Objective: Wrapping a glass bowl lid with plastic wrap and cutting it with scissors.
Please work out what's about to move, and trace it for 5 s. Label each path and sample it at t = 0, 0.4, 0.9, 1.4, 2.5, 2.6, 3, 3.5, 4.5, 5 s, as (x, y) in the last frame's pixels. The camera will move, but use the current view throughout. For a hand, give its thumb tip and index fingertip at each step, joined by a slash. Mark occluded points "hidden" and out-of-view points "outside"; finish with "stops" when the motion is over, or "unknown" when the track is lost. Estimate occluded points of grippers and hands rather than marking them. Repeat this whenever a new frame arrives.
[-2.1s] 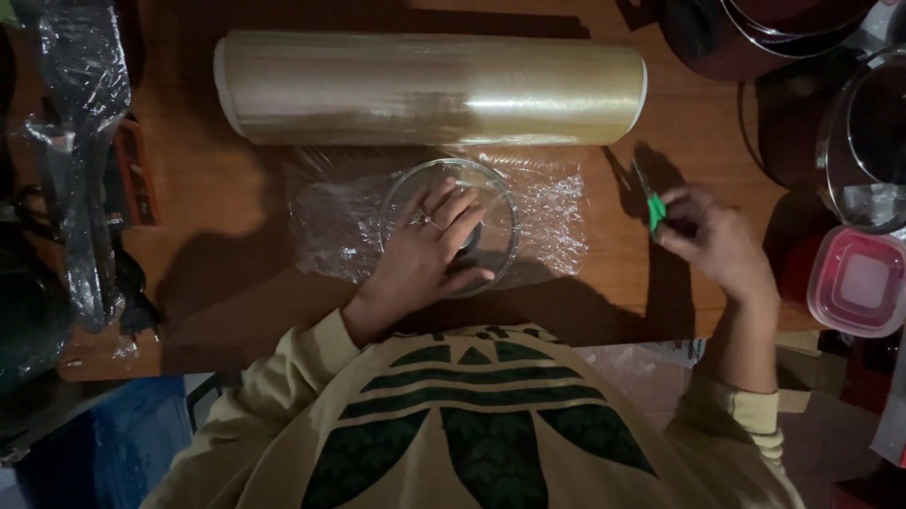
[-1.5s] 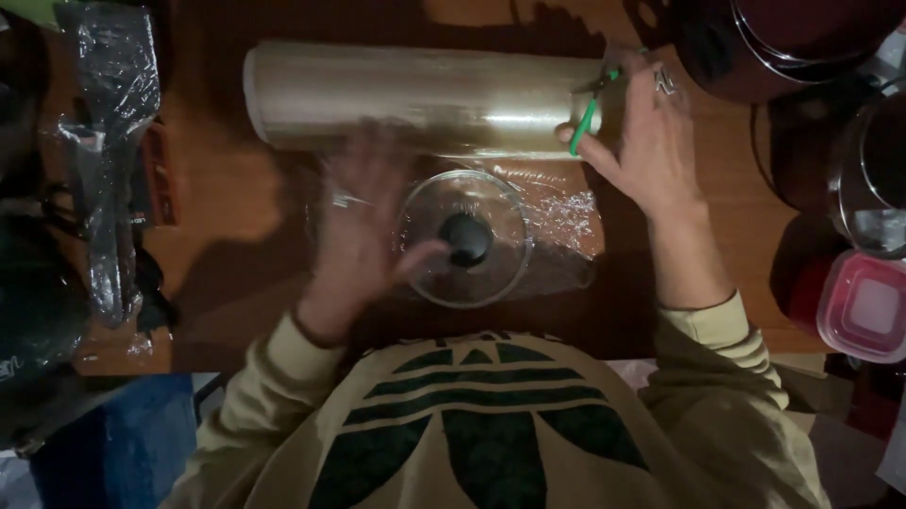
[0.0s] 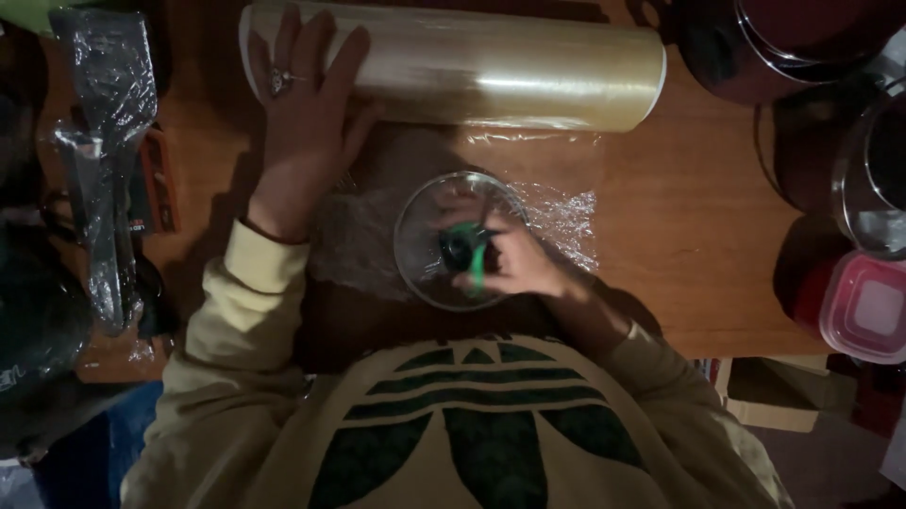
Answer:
green-handled scissors: (478, 243) (628, 200) (647, 181) (635, 177) (587, 175) (579, 175) (548, 175) (496, 170) (396, 173) (308, 170)
left hand: (375, 105)/(360, 44) (492, 263)/(494, 197) (498, 276)/(497, 214) (495, 273)/(496, 216) (497, 272)/(501, 214) (497, 272)/(501, 214) (500, 271)/(501, 215) (492, 259)/(494, 212) (485, 254)/(488, 218) (489, 254)/(488, 209)
right hand: (448, 289)/(440, 230) (628, 232)/(623, 207) (645, 210)/(663, 191) (646, 202)/(645, 181) (600, 198)/(597, 188) (597, 197)/(592, 188) (567, 195)/(574, 183) (523, 197)/(528, 169) (436, 195)/(449, 177) (360, 192)/(364, 166)

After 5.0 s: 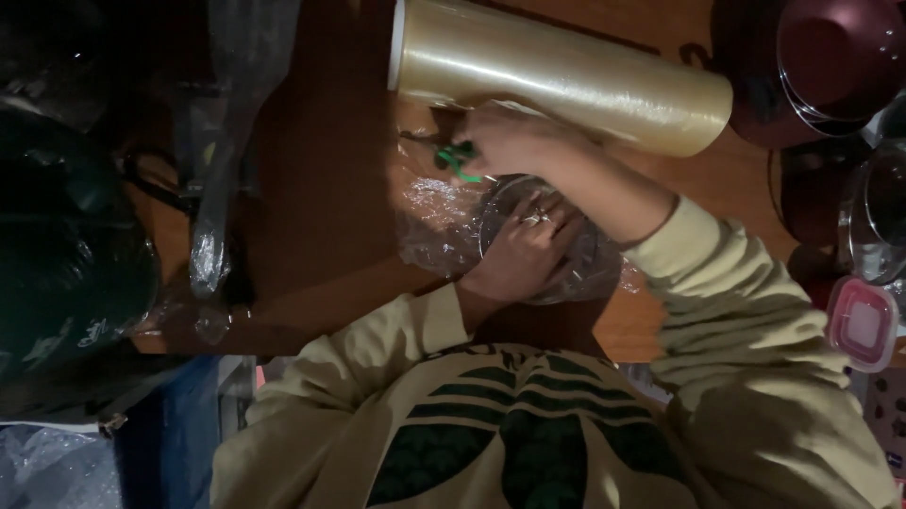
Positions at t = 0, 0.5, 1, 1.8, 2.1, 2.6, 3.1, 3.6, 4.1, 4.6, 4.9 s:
green-handled scissors: (444, 153) (591, 85) (739, 246) (751, 248) stops
left hand: (574, 258)/(582, 215) (574, 266)/(587, 215) (578, 268)/(579, 219) (575, 275)/(581, 230) (572, 280)/(580, 235) (553, 296)/(551, 209) (543, 293)/(550, 209) (546, 292)/(551, 207) (562, 291)/(554, 201) (516, 185)/(531, 168) (515, 184)/(524, 177)
right hand: (457, 182)/(457, 158) (480, 172)/(477, 67) (705, 269)/(743, 251) (561, 184)/(558, 161) (557, 183)/(552, 166) (544, 287)/(554, 236) (545, 287)/(554, 234) (541, 287)/(551, 234) (572, 197)/(571, 175) (563, 187)/(556, 171) (559, 185)/(547, 174)

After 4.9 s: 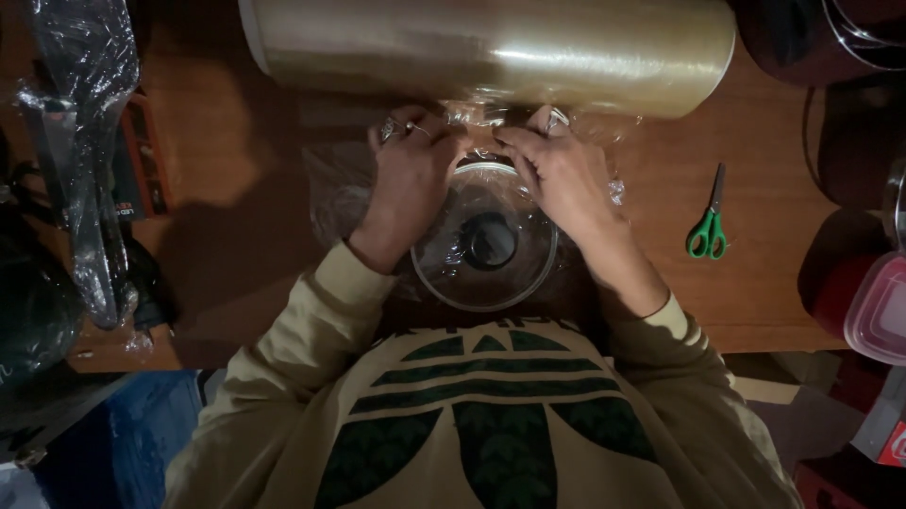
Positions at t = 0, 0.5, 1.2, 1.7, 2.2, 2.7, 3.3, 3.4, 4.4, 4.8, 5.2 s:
glass lid with black knob: (486, 238) (486, 238) (486, 238) (485, 265) (489, 278) (480, 284) (463, 283) (461, 283) (476, 285) (497, 280) (502, 276)
sheet of clear plastic wrap: (469, 221) (469, 223) (470, 227) (469, 248) (474, 260) (469, 265) (461, 264) (459, 266) (468, 266) (475, 261) (477, 259)
left hand: (458, 152)/(468, 142) (459, 164)/(469, 160) (455, 166)/(465, 158) (460, 197)/(475, 184) (451, 234)/(461, 219) (435, 248)/(455, 197) (428, 204)/(441, 156) (429, 204)/(442, 158) (442, 243)/(453, 176) (477, 209)/(484, 167) (485, 203)/(479, 186)
right hand: (516, 145)/(500, 134) (518, 151)/(508, 148) (539, 170)/(510, 155) (536, 206)/(505, 190) (539, 237)/(530, 225) (536, 248)/(519, 197) (506, 223)/(481, 166) (502, 221)/(478, 164) (526, 218)/(531, 163) (535, 208)/(532, 174) (510, 215)/(508, 195)

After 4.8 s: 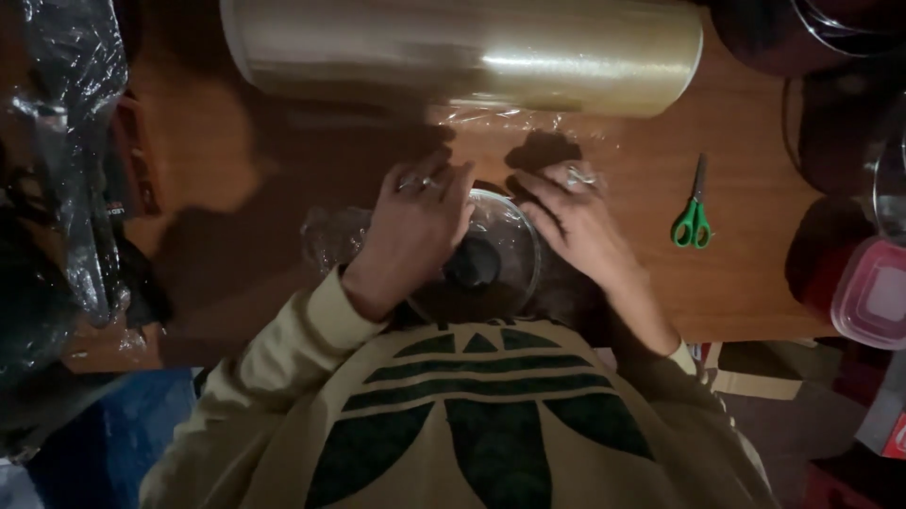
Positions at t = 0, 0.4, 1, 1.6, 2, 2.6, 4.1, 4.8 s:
sheet of clear plastic wrap: (460, 252) (460, 253) (480, 253) (476, 259) (469, 265) (478, 260) (490, 225) (502, 234)
left hand: (466, 209)/(471, 168) (475, 204)/(469, 188) (469, 209)/(451, 198) (473, 218)/(455, 207) (484, 220)/(453, 202) (499, 223)/(476, 204) (449, 181)/(441, 196) (471, 219)/(483, 187)
right hand: (524, 208)/(520, 176) (500, 215)/(498, 196) (533, 225)/(538, 184) (523, 244)/(508, 224) (526, 266)/(499, 241) (544, 310)/(532, 291) (526, 226)/(514, 231) (516, 234)/(542, 172)

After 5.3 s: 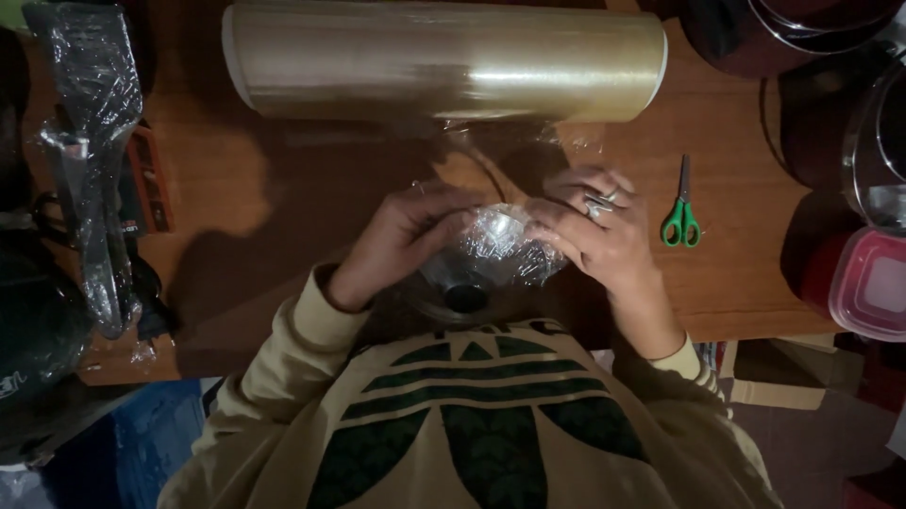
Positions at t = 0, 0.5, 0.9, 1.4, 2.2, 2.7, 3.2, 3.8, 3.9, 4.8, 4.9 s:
glass lid with black knob: (474, 263) (476, 266) (478, 272) (475, 269) (478, 279) (484, 287) stops
sheet of clear plastic wrap: (493, 250) (501, 249) (505, 248) (506, 230) (510, 234) (514, 242) (507, 247) (497, 259) (498, 258) (487, 284) (487, 285)
left hand: (469, 225)/(485, 203) (472, 226)/(484, 208) (472, 236)/(485, 219) (452, 233)/(462, 220) (472, 247)/(476, 238) (474, 258)/(475, 257) (471, 265)/(472, 266) (472, 260)/(448, 242) (469, 259)/(455, 243) (476, 276)/(480, 269) (475, 273)/(478, 269)
right hand: (523, 235)/(537, 206) (543, 196)/(554, 189) (547, 184)/(560, 179) (583, 219)/(572, 174) (526, 255)/(520, 255) (533, 262)/(528, 258) (531, 263)/(524, 271) (520, 258)/(555, 234) (521, 261)/(555, 249) (528, 287)/(519, 281) (525, 286)/(520, 283)

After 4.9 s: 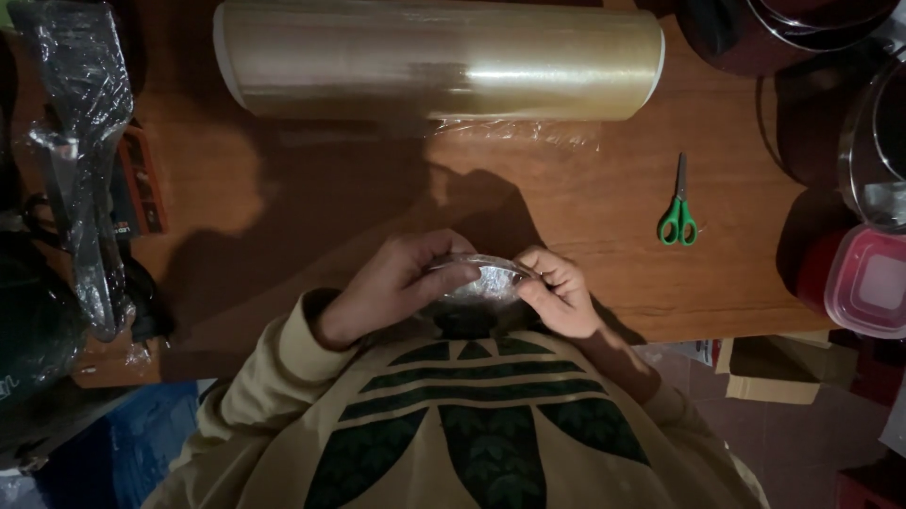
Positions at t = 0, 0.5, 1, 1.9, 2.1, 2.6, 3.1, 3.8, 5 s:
glass lid with black knob: (474, 290) (471, 285) (488, 281) (478, 279) (480, 281) (484, 286) (488, 252) (481, 246) (489, 267)
sheet of clear plastic wrap: (483, 284) (478, 279) (494, 277) (468, 273) (454, 257) (470, 286) (485, 252) (478, 249) (487, 263)
left hand: (470, 272)/(473, 268) (457, 254)/(461, 271) (471, 295)/(484, 275) (487, 279)/(485, 253) (674, 270)/(668, 221) (466, 277)/(480, 228) (487, 293)/(492, 258) (451, 242)/(459, 237) (497, 288)/(487, 271)
right hand: (522, 284)/(517, 282) (525, 272)/(523, 277) (573, 277)/(553, 267) (471, 311)/(475, 221) (423, 318)/(420, 215) (429, 332)/(412, 214) (588, 219)/(519, 125) (546, 222)/(524, 224) (515, 228)/(519, 240)

